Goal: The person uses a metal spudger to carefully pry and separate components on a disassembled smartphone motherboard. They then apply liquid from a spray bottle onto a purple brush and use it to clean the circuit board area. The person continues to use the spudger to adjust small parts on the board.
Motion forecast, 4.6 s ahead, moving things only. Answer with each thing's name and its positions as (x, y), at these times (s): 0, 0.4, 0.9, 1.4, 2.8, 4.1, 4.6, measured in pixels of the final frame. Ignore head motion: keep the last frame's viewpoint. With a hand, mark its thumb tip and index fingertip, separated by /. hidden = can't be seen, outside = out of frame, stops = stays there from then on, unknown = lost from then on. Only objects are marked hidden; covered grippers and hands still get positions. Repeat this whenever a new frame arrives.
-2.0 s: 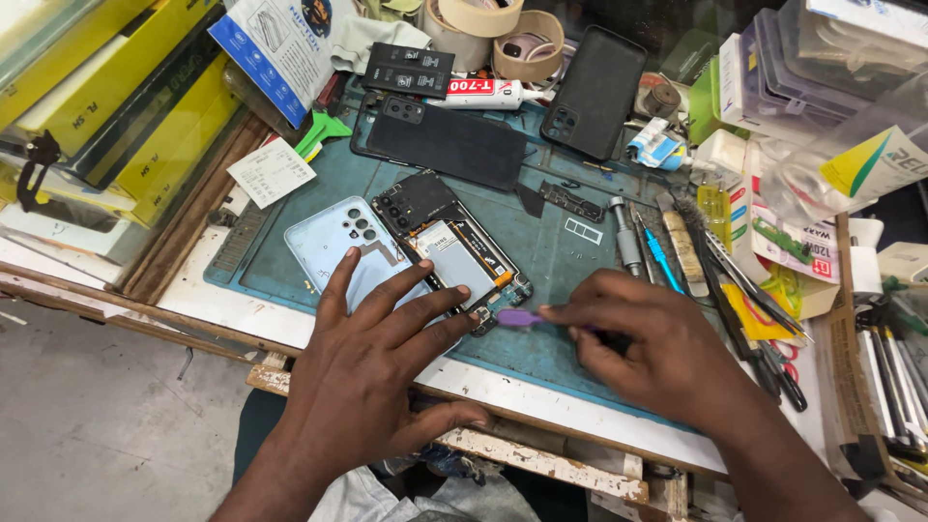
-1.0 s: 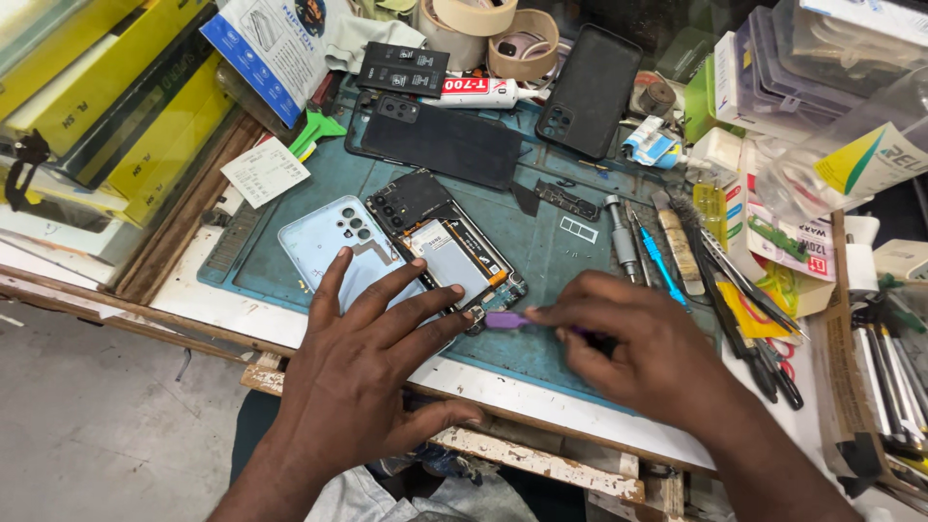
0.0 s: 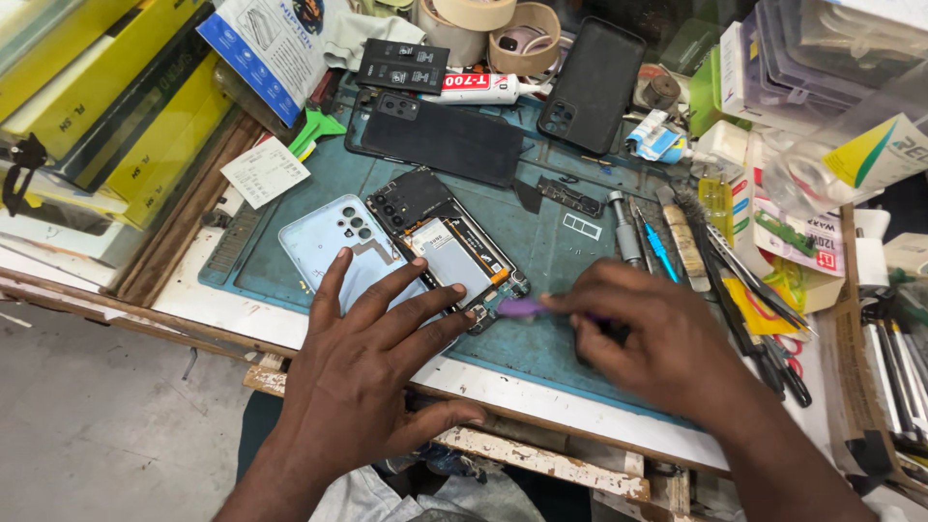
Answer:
purple brush: (597, 315) (587, 332) (593, 317) (602, 314) (606, 310) (601, 326) (602, 320)
left hand: (483, 418)/(463, 320) (487, 415)/(465, 320) (489, 400)/(465, 319) (492, 393)/(468, 318) stops

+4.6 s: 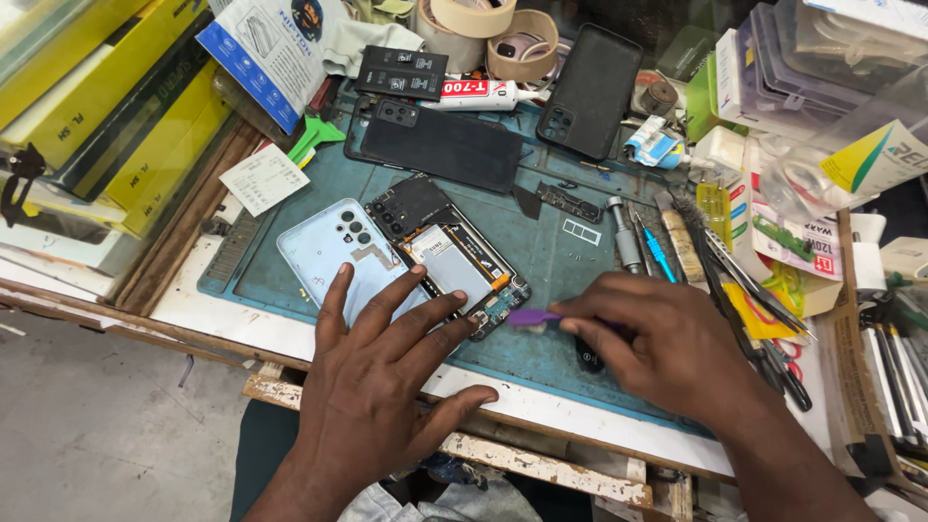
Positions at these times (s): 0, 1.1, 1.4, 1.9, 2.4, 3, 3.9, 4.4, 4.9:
purple brush: (603, 325) (592, 333) (595, 316) (607, 288) (615, 280) (596, 281) (581, 273) (579, 278) (598, 261)
right hand: (573, 326)/(561, 306) (559, 337)/(551, 319) (563, 333)/(551, 311) (573, 316)/(553, 292) (574, 313)/(551, 294) (583, 315)/(552, 301) (572, 306)/(546, 297) stops

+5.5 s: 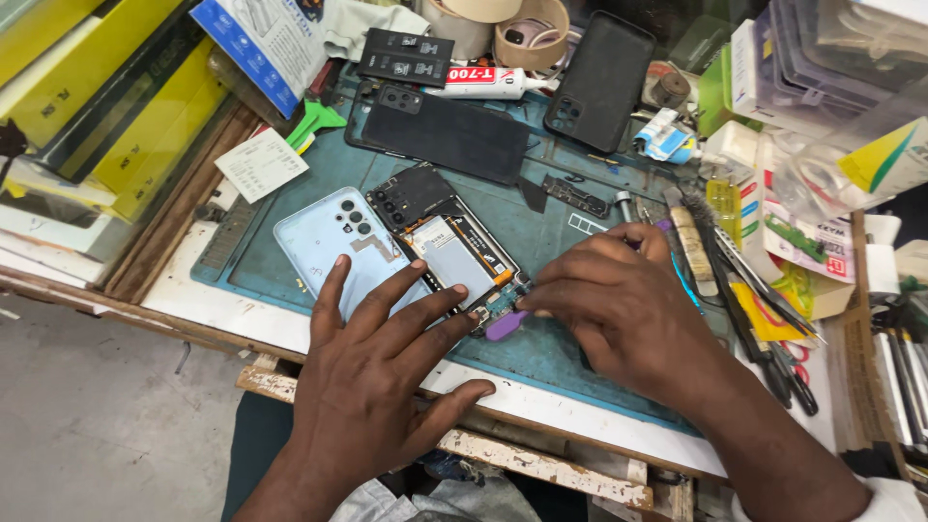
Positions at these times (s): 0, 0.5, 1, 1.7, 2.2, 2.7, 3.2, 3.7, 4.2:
purple brush: (579, 277) (605, 260) (720, 198) (687, 266) (762, 263) (656, 259) (649, 254) (643, 250) (641, 251)
metal spudger: hidden hidden (664, 295) (664, 295) (668, 264) (633, 262) (651, 257) stops
right hand: (565, 307)/(537, 293) (573, 300)/(547, 289) (690, 188)/(690, 173) (663, 290)/(680, 279) (663, 262)/(661, 256) (590, 279)/(582, 273) stops

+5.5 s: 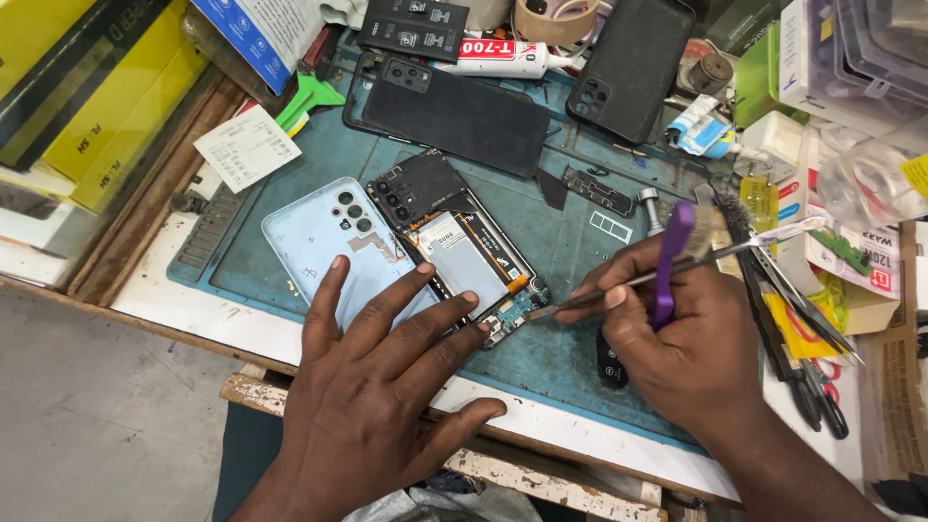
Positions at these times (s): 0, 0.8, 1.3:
purple brush: (667, 267) (758, 213) (706, 245)
metal spudger: (677, 268) (771, 213) (695, 288)
right hand: (610, 293)/(608, 284) (698, 252)/(696, 224) (683, 275)/(714, 208)

